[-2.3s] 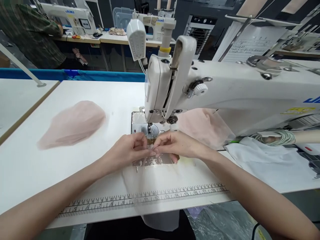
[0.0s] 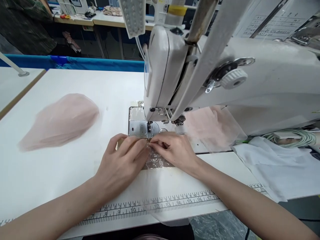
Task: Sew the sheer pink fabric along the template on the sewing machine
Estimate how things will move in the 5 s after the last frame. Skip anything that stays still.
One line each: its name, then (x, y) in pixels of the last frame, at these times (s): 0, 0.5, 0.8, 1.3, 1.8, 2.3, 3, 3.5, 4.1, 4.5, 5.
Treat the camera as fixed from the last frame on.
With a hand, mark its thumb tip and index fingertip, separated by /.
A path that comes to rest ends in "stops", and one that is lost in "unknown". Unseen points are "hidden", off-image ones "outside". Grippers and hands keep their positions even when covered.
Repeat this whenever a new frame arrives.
sheer pink fabric piece: (153, 170) (155, 165) (154, 165) (154, 161) (155, 160) (154, 159) (150, 155) (155, 149) (156, 140) (152, 147) (153, 145)
left hand: (144, 152)/(149, 149) (146, 151)/(152, 142) (151, 155)/(153, 141) (153, 153)/(153, 136) (153, 152)/(153, 136) (152, 151)/(152, 136) (147, 172)/(146, 157) (147, 150)/(145, 149) (154, 141)/(146, 155) (146, 156)/(153, 152) (147, 156)/(154, 149)
right hand: (152, 142)/(152, 146) (165, 134)/(165, 131) (155, 145)/(152, 138) (156, 140)/(153, 133) (158, 140)/(154, 133) (158, 139)/(154, 132) (156, 178)/(159, 164) (163, 158)/(166, 159) (163, 142)/(159, 145) (162, 156)/(159, 160) (161, 155)/(156, 156)

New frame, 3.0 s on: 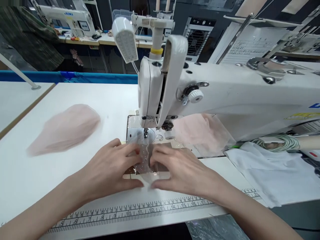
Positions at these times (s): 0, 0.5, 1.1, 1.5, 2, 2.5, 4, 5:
sheer pink fabric piece: (146, 159) (150, 153) (151, 145) (148, 152) (149, 150) (147, 142) stops
left hand: (143, 175)/(142, 161) (142, 154)/(141, 153) (148, 146)/(142, 158) (142, 159)/(149, 156) (143, 159)/(149, 154) (139, 147)/(148, 143) (141, 146)/(147, 143) (140, 150)/(146, 144)
right hand: (150, 180)/(153, 168) (157, 161)/(160, 162) (156, 147)/(153, 150) (157, 160)/(154, 165) (156, 160)/(151, 160) (155, 146)/(152, 150) (156, 144)/(152, 148) (152, 147)/(149, 145)

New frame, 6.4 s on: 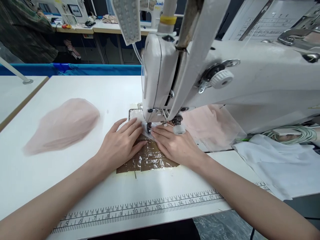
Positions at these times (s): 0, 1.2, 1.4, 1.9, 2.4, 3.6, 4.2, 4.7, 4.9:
sheer pink fabric piece: (148, 129) (153, 146) (153, 146) (152, 147) (152, 146) (151, 146) (150, 142) (151, 139) (151, 137)
left hand: (146, 140)/(146, 129) (147, 145)/(154, 137) (147, 146)/(153, 137) (148, 146)/(153, 137) (147, 145)/(151, 136) (146, 151)/(151, 144) (146, 149)/(151, 139) (145, 152)/(153, 144) (144, 147)/(152, 140)
right hand: (159, 137)/(151, 132) (159, 139)/(158, 137) (158, 139)/(158, 136) (158, 139)/(158, 136) (158, 139)/(158, 134) (161, 147)/(155, 150) (161, 144)/(154, 146) (159, 146)/(153, 145) (160, 143)/(153, 144)

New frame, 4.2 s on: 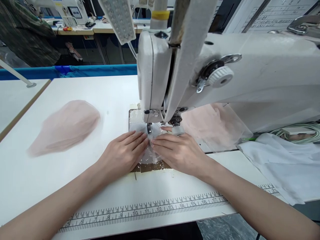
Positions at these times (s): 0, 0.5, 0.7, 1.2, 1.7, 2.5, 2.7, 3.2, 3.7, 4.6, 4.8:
sheer pink fabric piece: (150, 143) (150, 140) (150, 138) (149, 134) (148, 132) (147, 129) (146, 128) (126, 150) (147, 160) (149, 174) (149, 174)
left hand: (145, 150)/(150, 140) (144, 154)/(153, 145) (144, 149)/(152, 141) (145, 153)/(151, 144) (147, 152)/(149, 139) (146, 144)/(147, 131) (146, 143)/(145, 128) (157, 189)/(156, 175) (136, 143)/(130, 145) (152, 162)/(144, 155) (146, 154)/(143, 154)
right hand: (161, 146)/(154, 147) (159, 147)/(152, 146) (160, 144)/(153, 145) (159, 145)/(153, 145) (160, 144)/(152, 141) (162, 139)/(152, 134) (162, 139)/(153, 135) (151, 158)/(141, 155) (168, 147)/(160, 158) (146, 155)/(151, 159) (149, 152)/(149, 151)

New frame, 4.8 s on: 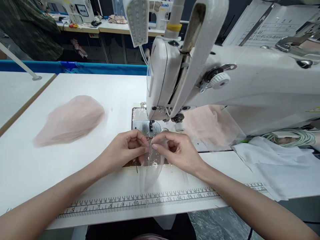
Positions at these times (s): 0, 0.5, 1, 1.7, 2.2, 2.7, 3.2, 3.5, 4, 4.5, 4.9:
left hand: (149, 148)/(147, 148) (151, 150)/(155, 153) (148, 146)/(150, 149) (148, 146)/(149, 150) (148, 146)/(149, 149) (149, 147)/(150, 149) (149, 146)/(150, 150) (149, 147)/(150, 150) (147, 146)/(145, 150) (150, 151)/(150, 156) (149, 152)/(149, 153)
right hand: (152, 145)/(152, 146) (155, 148)/(154, 151) (155, 148)/(153, 146) (157, 147)/(155, 144) (156, 148)/(155, 147) (156, 147)/(155, 146) (156, 148)/(154, 147) (156, 149)/(153, 149) (158, 151)/(152, 148) (162, 160)/(161, 168) (157, 145)/(153, 149)

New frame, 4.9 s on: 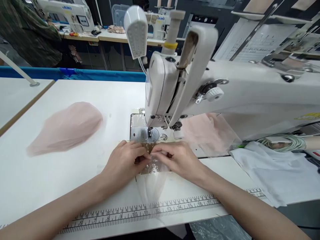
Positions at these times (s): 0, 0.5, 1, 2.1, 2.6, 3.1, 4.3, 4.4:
sheer pink fabric piece: (153, 176) (157, 165) (156, 161) (157, 158) (157, 157) (156, 153) (161, 144) (161, 143)
left hand: (148, 159)/(148, 161) (151, 161)/(155, 155) (152, 156)/(154, 147) (153, 155)/(153, 144) (151, 153)/(152, 141) (149, 161)/(156, 147) (149, 140)/(153, 142) (152, 142)/(154, 144)
right hand: (156, 152)/(152, 157) (158, 142)/(156, 145) (156, 145)/(155, 137) (158, 142)/(154, 133) (158, 141)/(155, 132) (160, 163)/(160, 158) (167, 139)/(158, 138) (166, 138)/(158, 138)

